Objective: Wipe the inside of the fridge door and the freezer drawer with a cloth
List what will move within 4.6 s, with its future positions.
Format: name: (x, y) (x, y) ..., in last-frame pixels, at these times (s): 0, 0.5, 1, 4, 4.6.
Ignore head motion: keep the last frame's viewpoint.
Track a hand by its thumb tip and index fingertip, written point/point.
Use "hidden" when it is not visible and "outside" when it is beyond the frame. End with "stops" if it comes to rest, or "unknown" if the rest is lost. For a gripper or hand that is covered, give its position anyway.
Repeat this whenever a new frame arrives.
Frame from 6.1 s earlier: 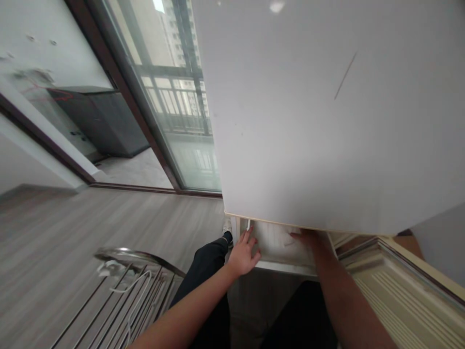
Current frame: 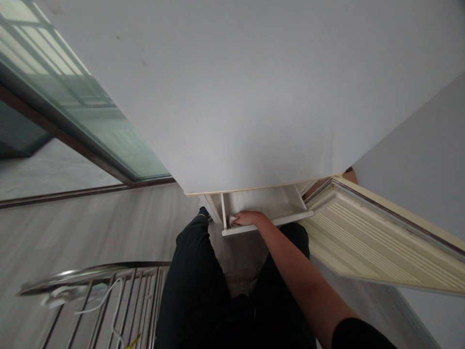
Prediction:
white cloth: (233, 220) (233, 220) (231, 208) (226, 243) (240, 251)
right hand: (232, 225)/(237, 225) (233, 225)/(235, 225) (231, 208)/(232, 211) (230, 237)/(227, 241) (242, 267)/(242, 266)

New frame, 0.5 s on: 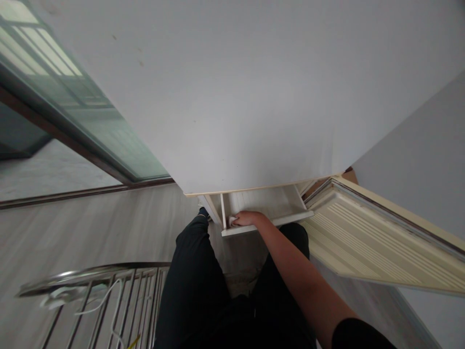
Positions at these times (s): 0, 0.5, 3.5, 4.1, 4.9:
white cloth: (233, 221) (231, 208) (226, 244) (239, 252) (236, 254)
right hand: (233, 225)/(235, 226) (231, 208)/(232, 212) (230, 238)/(227, 241) (242, 267)/(241, 267) (227, 270)/(226, 260)

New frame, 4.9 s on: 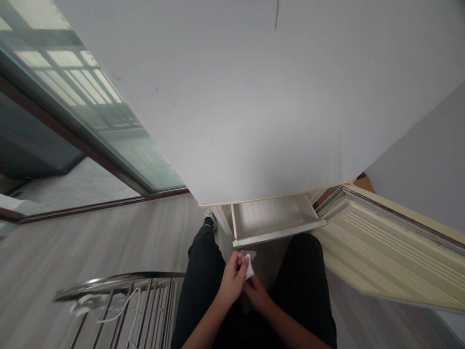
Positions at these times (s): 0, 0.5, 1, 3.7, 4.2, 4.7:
white cloth: (248, 265) (249, 270) (265, 262) (306, 227) (304, 216) (302, 206)
left hand: (247, 259)/(244, 268) (243, 255)/(240, 262) (261, 256)/(257, 262) (252, 236)/(251, 235) (251, 235)/(250, 237) (251, 235)/(249, 238)
right hand: (239, 281)/(238, 271) (260, 261)/(258, 271) (248, 259)/(244, 261) (303, 217)/(310, 210) unknown

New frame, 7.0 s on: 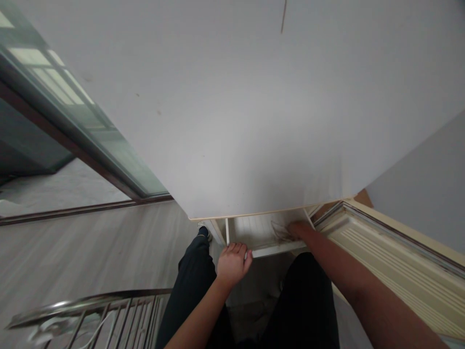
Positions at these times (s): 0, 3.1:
white cloth: (280, 231) (258, 231)
white plastic freezer drawer: (267, 235) (264, 220)
left hand: (248, 251)/(245, 255) (256, 258)/(256, 236)
right hand: (291, 240)/(289, 240) (262, 241)/(260, 230)

